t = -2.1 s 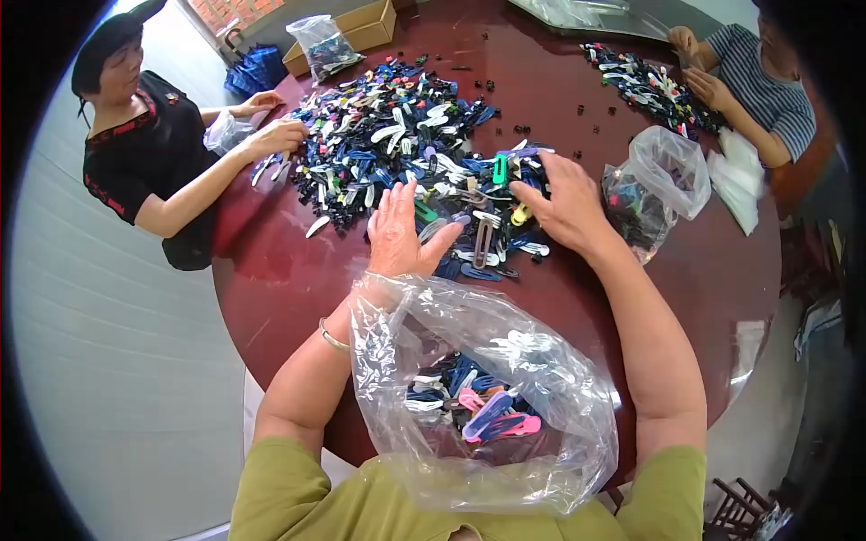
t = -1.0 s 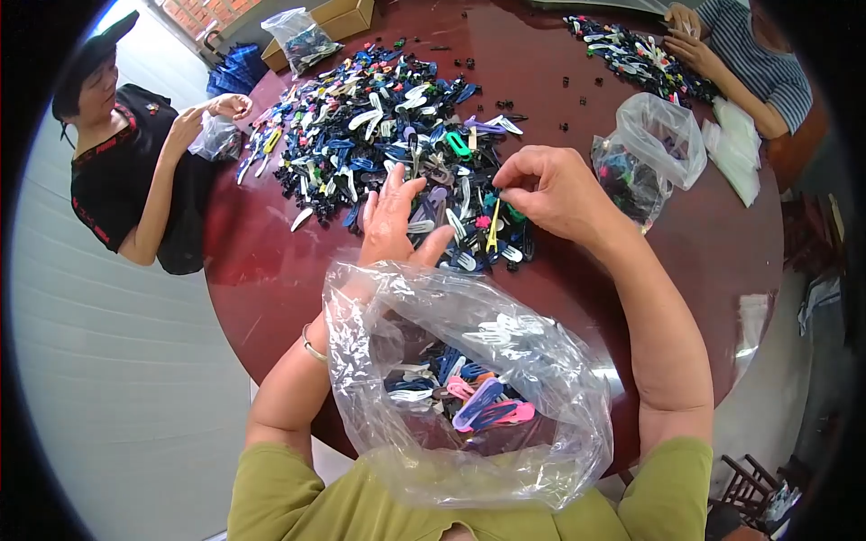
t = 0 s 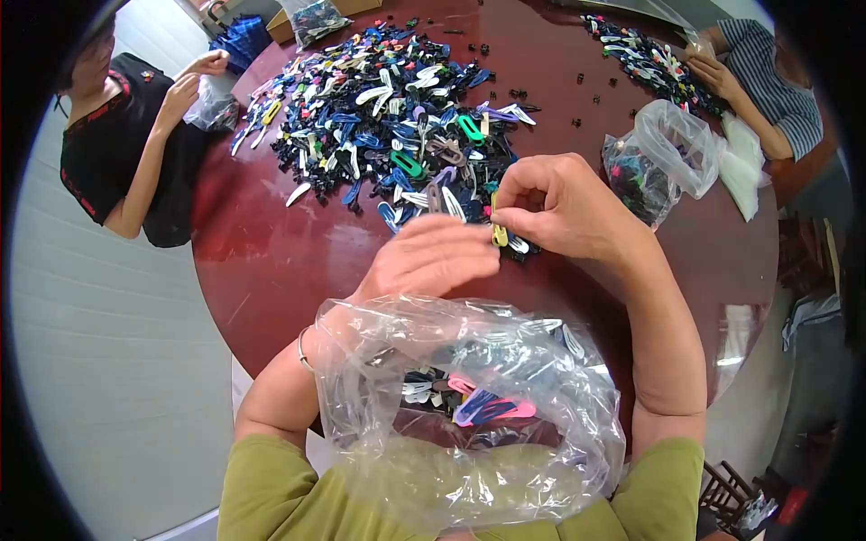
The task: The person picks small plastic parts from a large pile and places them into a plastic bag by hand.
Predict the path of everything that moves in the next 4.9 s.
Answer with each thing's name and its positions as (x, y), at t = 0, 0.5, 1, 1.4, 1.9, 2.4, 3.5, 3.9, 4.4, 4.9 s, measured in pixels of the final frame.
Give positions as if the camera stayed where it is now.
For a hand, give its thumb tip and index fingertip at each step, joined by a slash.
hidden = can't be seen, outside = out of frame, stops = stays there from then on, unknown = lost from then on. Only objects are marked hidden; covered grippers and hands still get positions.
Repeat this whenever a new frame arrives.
yellow oval hair clip: (498, 225) (494, 234) (492, 235) (492, 235) (492, 235) (492, 235) (520, 231) (434, 388) stops
white snap hair clip: (453, 204) (453, 204) (453, 204) (453, 204) (462, 221) (449, 409) (437, 414) stops
black snap hair clip: hidden hidden hidden hidden hidden hidden hidden hidden (528, 223) (452, 369)
left hand: (476, 322)/(491, 266) (421, 373)/(433, 347) (405, 271)/(394, 263) (420, 265)/(389, 252) (428, 241)/(396, 236) (427, 231)/(398, 221) (421, 226)/(401, 221) (439, 234)/(430, 217) (455, 264)/(441, 232) (436, 225)/(423, 217)
right hand: (501, 220)/(505, 213) (484, 245)/(487, 229) (483, 194)/(488, 192) (447, 243)/(453, 236) (470, 227)/(483, 219) (486, 347)/(488, 328) (490, 234)/(493, 184) (556, 229)/(575, 214) (539, 225)/(555, 223) (483, 334)/(486, 305)

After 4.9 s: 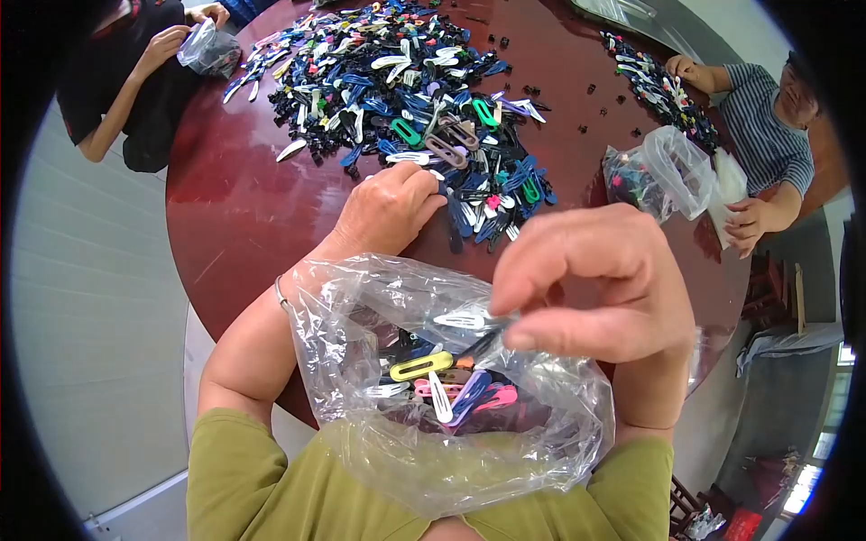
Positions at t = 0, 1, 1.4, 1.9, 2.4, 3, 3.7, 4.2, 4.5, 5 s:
navy snap hair clip: hidden (459, 213) (505, 253) hidden hidden hidden hidden hidden hidden hidden
navy snap hair clip: hidden hidden hidden hidden hidden hidden (469, 185) (433, 369) hidden hidden
left hand: (439, 201)/(428, 191) (415, 172)/(413, 162) (415, 231)/(395, 193) (438, 220)/(406, 197) (433, 222)/(405, 198) (428, 199)/(397, 174) (428, 192)/(429, 156) (435, 198)/(432, 172) (433, 196)/(432, 166) (429, 192)/(429, 169)
right hand: (515, 309)/(522, 281) (476, 217)/(487, 217) (517, 258)/(524, 239) (464, 241)/(483, 226) (485, 207)/(493, 210) (475, 215)/(483, 206) (479, 191)/(488, 196) (473, 374)/(477, 358) (512, 202)/(505, 188) (493, 199)/(496, 194)

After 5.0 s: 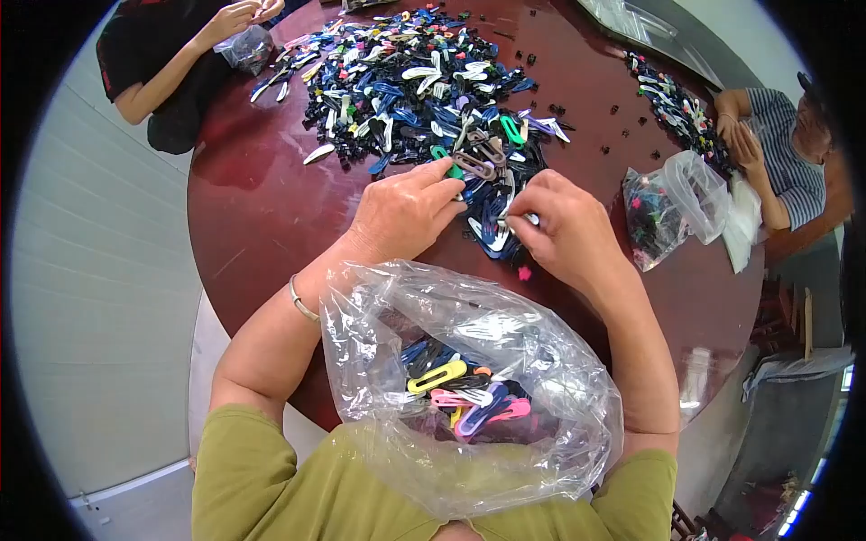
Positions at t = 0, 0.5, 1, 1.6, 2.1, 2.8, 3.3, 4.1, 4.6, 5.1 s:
left hand: (456, 205)/(457, 183) (454, 199)/(452, 177) (458, 200)/(447, 184) (451, 200)/(447, 183) (453, 191)/(445, 178) (442, 175)/(434, 168) (451, 189)/(441, 185) (460, 195)/(452, 192) stops
right hand: (519, 217)/(522, 212) (502, 229)/(507, 210) (486, 229)/(489, 212) (510, 344)/(515, 333) (492, 251)/(500, 235) (497, 313)/(509, 301) (476, 199)/(483, 195) (472, 211)/(477, 200) (558, 209)/(562, 223) (522, 276)/(529, 269)

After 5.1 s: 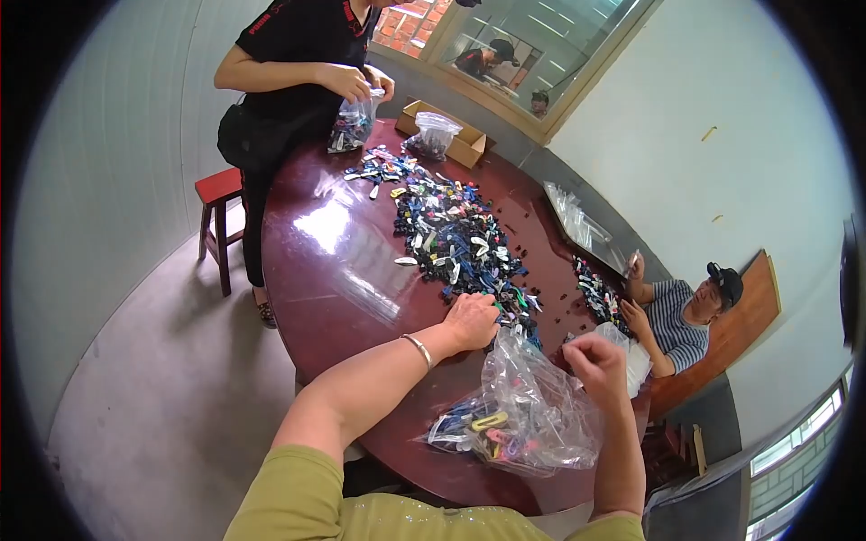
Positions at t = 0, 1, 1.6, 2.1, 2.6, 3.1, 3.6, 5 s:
brown oval hair clip: hidden hidden hidden (496, 314) (588, 352) hidden hidden (491, 428)
left hand: (496, 328)/(488, 323) (498, 326)/(496, 317) (484, 304)/(489, 297) (481, 291)/(488, 286) (476, 290)/(484, 281) (474, 289)/(479, 282) (498, 348)/(511, 308) (495, 330)/(506, 300)
right hand: (563, 355)/(564, 353) (536, 318)/(535, 312) (582, 352)/(580, 346) (504, 325)/(509, 327) (590, 356)/(591, 346) (510, 338)/(514, 334) (548, 329)/(549, 330) (548, 332)/(545, 333)

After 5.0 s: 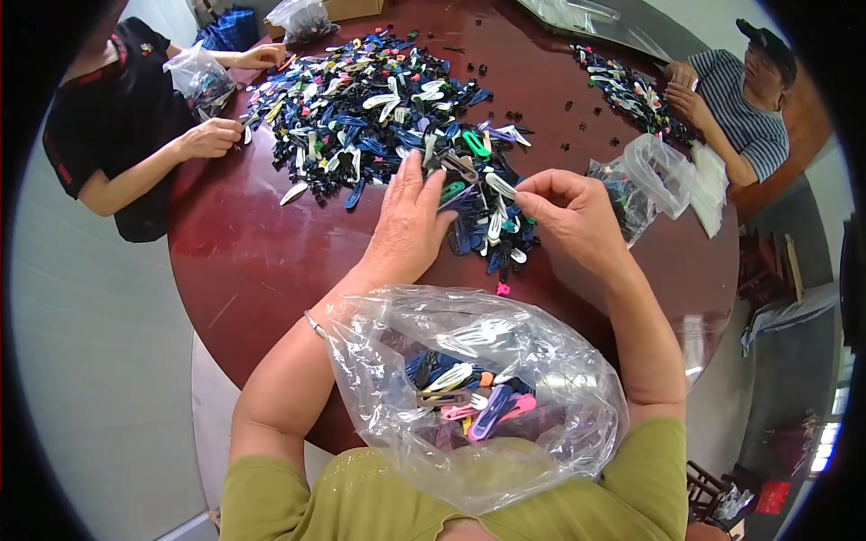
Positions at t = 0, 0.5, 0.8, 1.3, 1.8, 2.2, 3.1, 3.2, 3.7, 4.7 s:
lavender oval hair clip: hidden hidden (468, 202) (472, 213) (484, 213) (509, 218) (414, 403) stops
white snap hair clip: (502, 187) (468, 382) (468, 382) (468, 382) (468, 382) hidden hidden hidden hidden hidden
left hand: (446, 215)/(439, 167) (463, 261)/(416, 183) (461, 251)/(439, 176) (442, 234)/(438, 182) (440, 232)/(447, 198) (442, 228)/(443, 203) (447, 234)/(453, 216) (447, 234)/(452, 212) (456, 239)/(451, 184) (444, 273)/(411, 200)
right hand: (519, 197)/(518, 198) (535, 228)/(532, 214) (493, 208)/(488, 185) (493, 219)/(495, 212) (504, 220)/(509, 206) (544, 223)/(549, 200) (502, 239)/(503, 228) (506, 237)/(508, 226) (537, 280)/(540, 263) (577, 246)/(581, 248)

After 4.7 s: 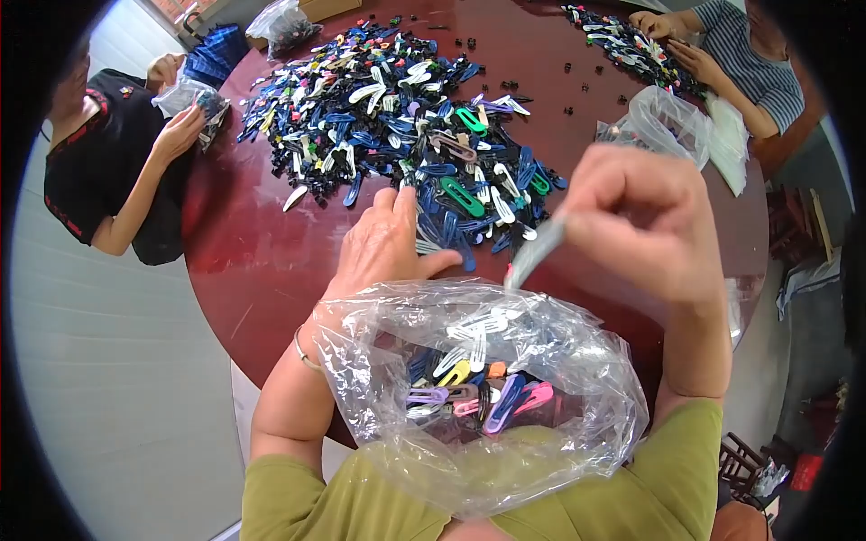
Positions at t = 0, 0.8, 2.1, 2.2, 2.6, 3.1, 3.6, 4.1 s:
navy snap hair clip: hidden hidden (496, 242) (491, 242) (500, 245) (521, 251) hidden hidden
left hand: (446, 260)/(404, 190) (450, 208)/(422, 171) (418, 270)/(400, 256) (422, 265)/(407, 255) (439, 230)/(421, 223) (460, 247)/(424, 237) (443, 217)/(418, 227) (450, 229)/(421, 234)
right hand: (563, 226)/(568, 227) (504, 227)/(527, 210) (513, 254)/(520, 228) (507, 250)/(518, 232) (501, 202)/(510, 204) (536, 213)/(542, 219) (517, 225)/(518, 202) (519, 204)/(523, 197)

